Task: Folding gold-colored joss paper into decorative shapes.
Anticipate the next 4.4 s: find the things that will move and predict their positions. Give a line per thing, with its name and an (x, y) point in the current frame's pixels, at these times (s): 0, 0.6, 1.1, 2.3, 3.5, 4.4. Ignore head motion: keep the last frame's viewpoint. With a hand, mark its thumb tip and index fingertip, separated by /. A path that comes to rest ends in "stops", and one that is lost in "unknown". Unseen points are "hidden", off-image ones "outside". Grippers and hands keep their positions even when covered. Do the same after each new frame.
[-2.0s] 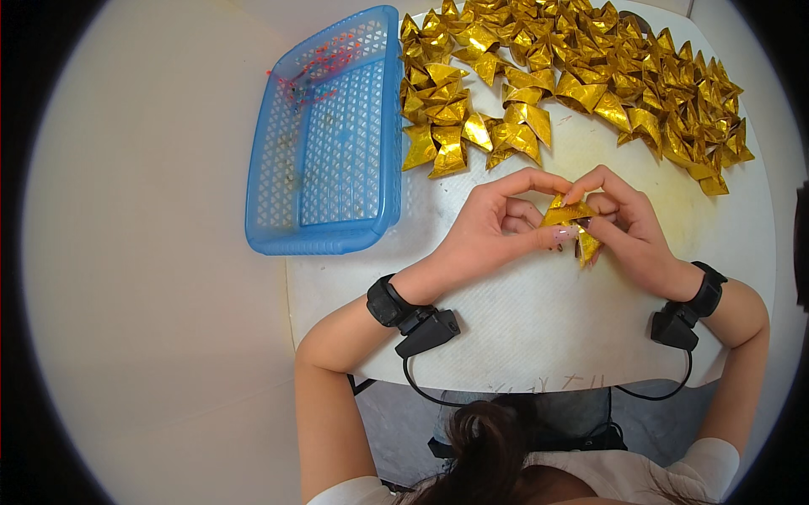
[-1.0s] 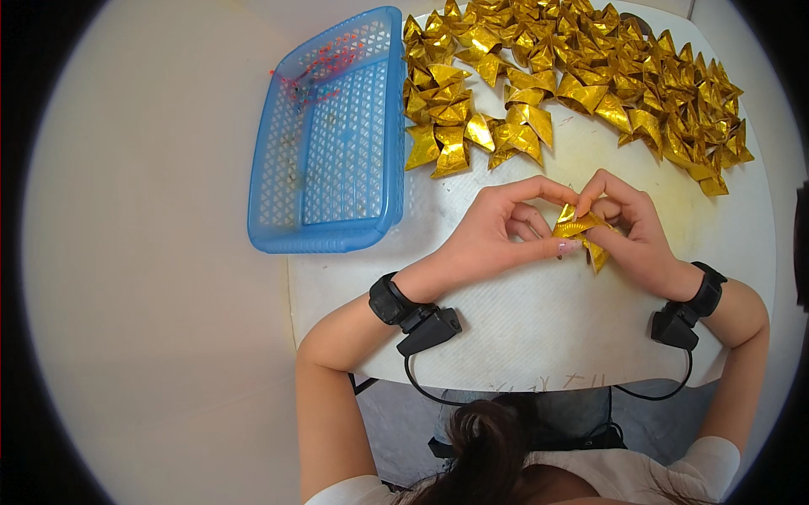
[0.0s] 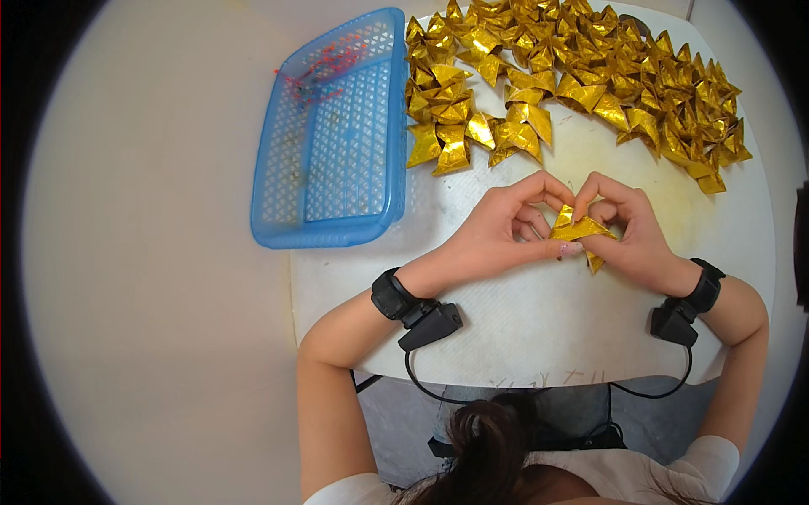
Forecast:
folded gold paper ingot: (580, 231) (577, 224) (569, 201) (563, 198) (565, 217) (563, 228)
left hand: (567, 254)/(568, 209) (563, 238)/(563, 196) (560, 217)/(549, 180) (557, 217)/(543, 176) (559, 213)/(558, 207) (544, 208)/(548, 204)
right hand: (583, 238)/(584, 218) (581, 232)/(575, 209) (587, 224)/(566, 186) (580, 212)/(565, 185) (581, 216)/(571, 202) (590, 223)/(570, 205)

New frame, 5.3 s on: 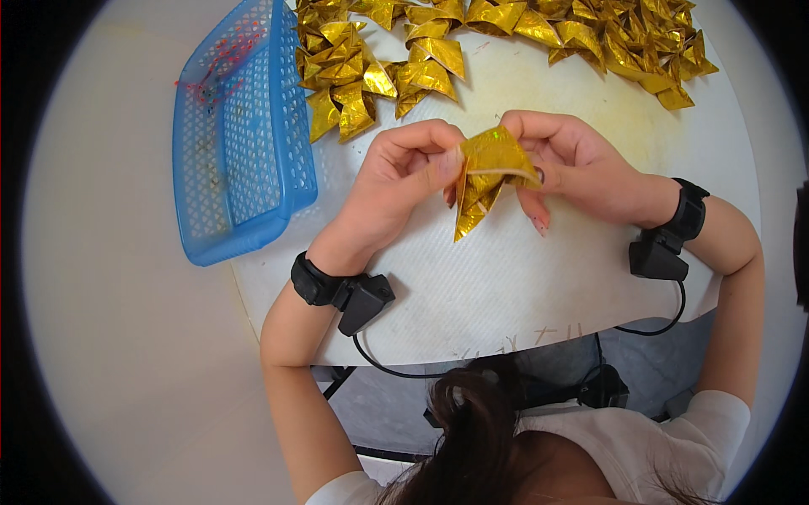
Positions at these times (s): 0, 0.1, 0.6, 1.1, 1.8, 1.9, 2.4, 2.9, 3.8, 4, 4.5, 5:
folded gold paper ingot: (490, 170) (496, 185) (510, 187) (490, 162) (505, 185) (503, 189) (484, 168) (482, 170) (515, 172) (517, 164) (524, 160) (526, 162)
left hand: (465, 162)/(472, 157) (468, 163)/(477, 165) (489, 173)/(496, 174) (455, 145)/(472, 147) (479, 171)/(497, 169) (481, 170)/(495, 174) (458, 138)/(466, 162) (448, 135)/(469, 156) (483, 161)/(497, 162) (484, 158)/(500, 147) (495, 170)/(503, 136) (496, 175)/(502, 133)
right hand: (524, 184)/(491, 169) (523, 188)/(498, 178) (522, 167)/(514, 180) (526, 144)/(493, 148) (535, 166)/(504, 161) (531, 167)/(507, 170) (532, 143)/(491, 143) (539, 154)/(487, 146) (530, 173)/(503, 126) (538, 157)/(504, 123) (540, 150)/(507, 121) (547, 164)/(506, 119)

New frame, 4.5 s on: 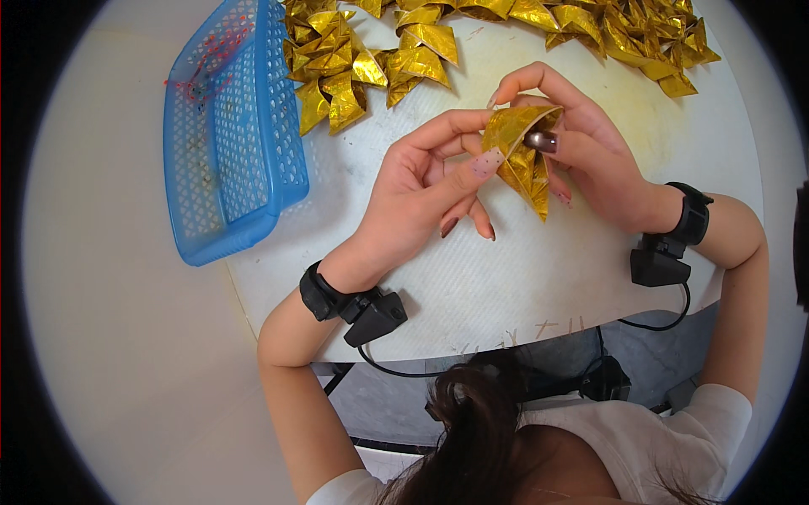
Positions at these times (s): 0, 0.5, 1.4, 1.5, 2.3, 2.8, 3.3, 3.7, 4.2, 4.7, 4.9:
folded gold paper ingot: (521, 149) (522, 150) (525, 159) (525, 159) (508, 144) (468, 127) (515, 131) (519, 203) (433, 83) (409, 60) (409, 60)
left hand: (490, 160)/(499, 124) (491, 165)/(497, 121) (490, 168)/(497, 126) (490, 168)/(496, 127) (475, 145)/(484, 116) (424, 113)/(435, 86) (441, 122)/(452, 122) (362, 103)/(383, 124) (357, 106)/(385, 100) (366, 106)/(395, 84) (372, 105)/(396, 83)
right hand: (537, 138)/(501, 108) (545, 153)/(501, 106) (551, 182)/(498, 111) (551, 184)/(497, 111) (526, 172)/(493, 105) (518, 187)/(504, 116) (517, 197)/(500, 113) (524, 236)/(497, 196) (511, 173)/(468, 84) (528, 138)/(486, 62) (535, 109)/(495, 48)

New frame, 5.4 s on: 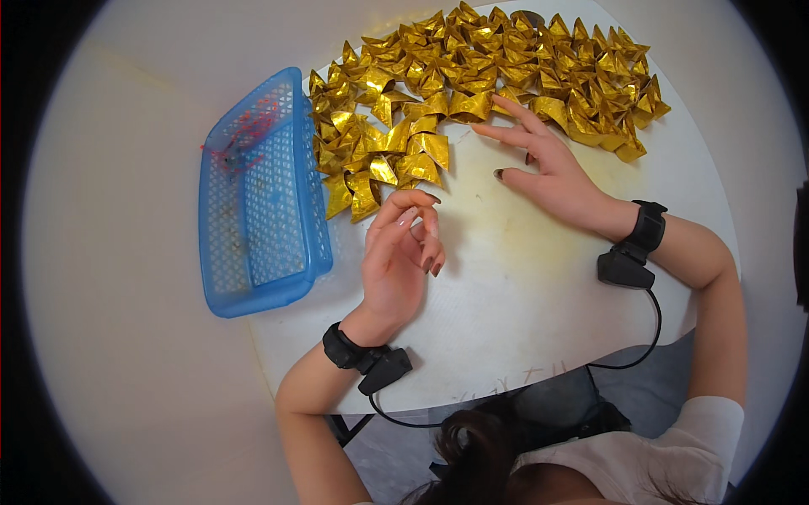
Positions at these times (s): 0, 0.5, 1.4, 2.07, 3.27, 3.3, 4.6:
gold joss paper piece: (506, 101) (511, 94) (482, 91) (432, 185) (455, 184) (455, 185) (460, 195)
folded gold paper ingot: (470, 106) (461, 130) stops
left hand: (406, 215)/(426, 201) (406, 212)/(419, 202) (410, 211)/(421, 208) (407, 193)/(427, 165) (454, 215)/(434, 168) (455, 217)/(435, 168) (475, 235)/(445, 161)
right hand: (510, 173)/(481, 129) (521, 153)/(495, 137) (518, 141)/(492, 117) (507, 205)/(465, 194) (472, 222)/(473, 200) (472, 223)/(472, 200) (485, 205)/(475, 191)

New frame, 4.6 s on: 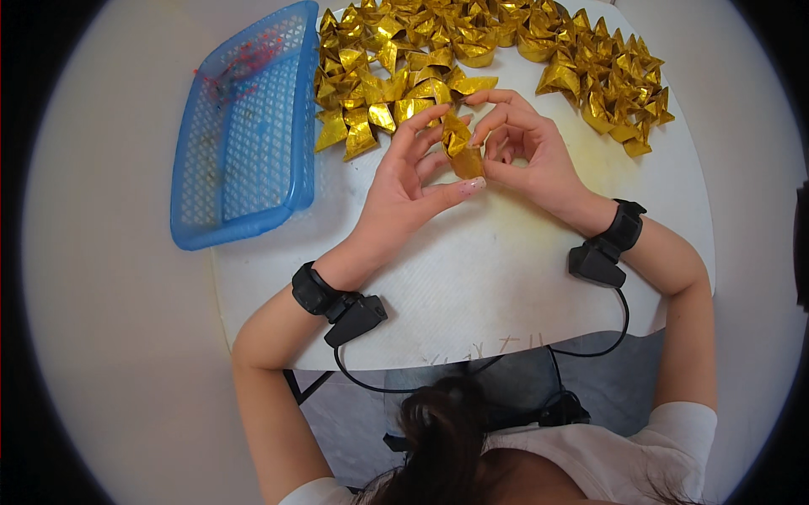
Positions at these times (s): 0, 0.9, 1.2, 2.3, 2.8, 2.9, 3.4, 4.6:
gold joss paper piece: (461, 146) (460, 151) (462, 160) (461, 168) (447, 154) (430, 158) (445, 149) (452, 140)
left hand: (473, 186)/(452, 111) (463, 178)/(455, 134) (465, 189)/(454, 149) (434, 147)/(445, 145) (401, 130)/(422, 129) (386, 127)/(408, 133) (422, 159)/(419, 130) (426, 138)/(428, 129)
right hand: (485, 161)/(478, 145) (479, 173)/(466, 147) (500, 157)/(474, 144) (487, 151)/(477, 144) (482, 145)/(477, 137) (481, 146)/(474, 139) (489, 131)/(482, 123) (509, 111)/(503, 107)

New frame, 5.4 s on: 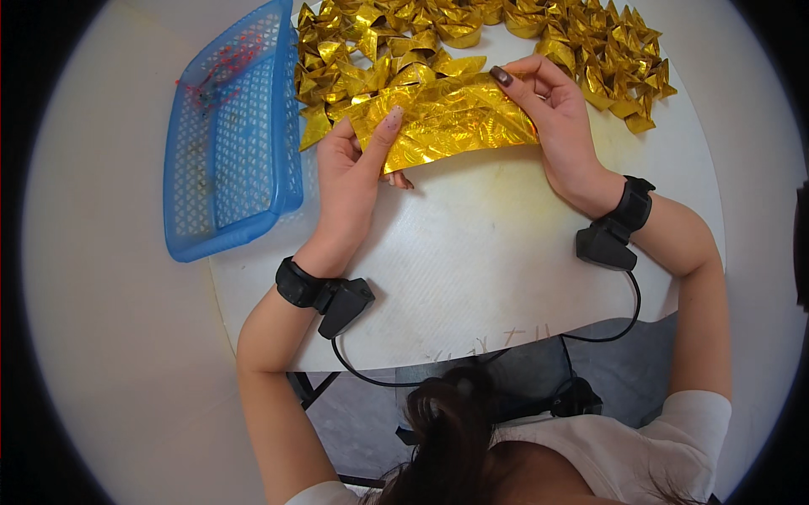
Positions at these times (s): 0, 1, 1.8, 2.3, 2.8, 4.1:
gold joss paper piece: (445, 121) (463, 90) (460, 88) (461, 90) (459, 89) (462, 105)
right hand: (502, 79)/(499, 81) (525, 52)/(519, 57) (533, 54)/(525, 58) (537, 53)/(530, 61) (524, 60)/(520, 67) (504, 103)/(498, 112)

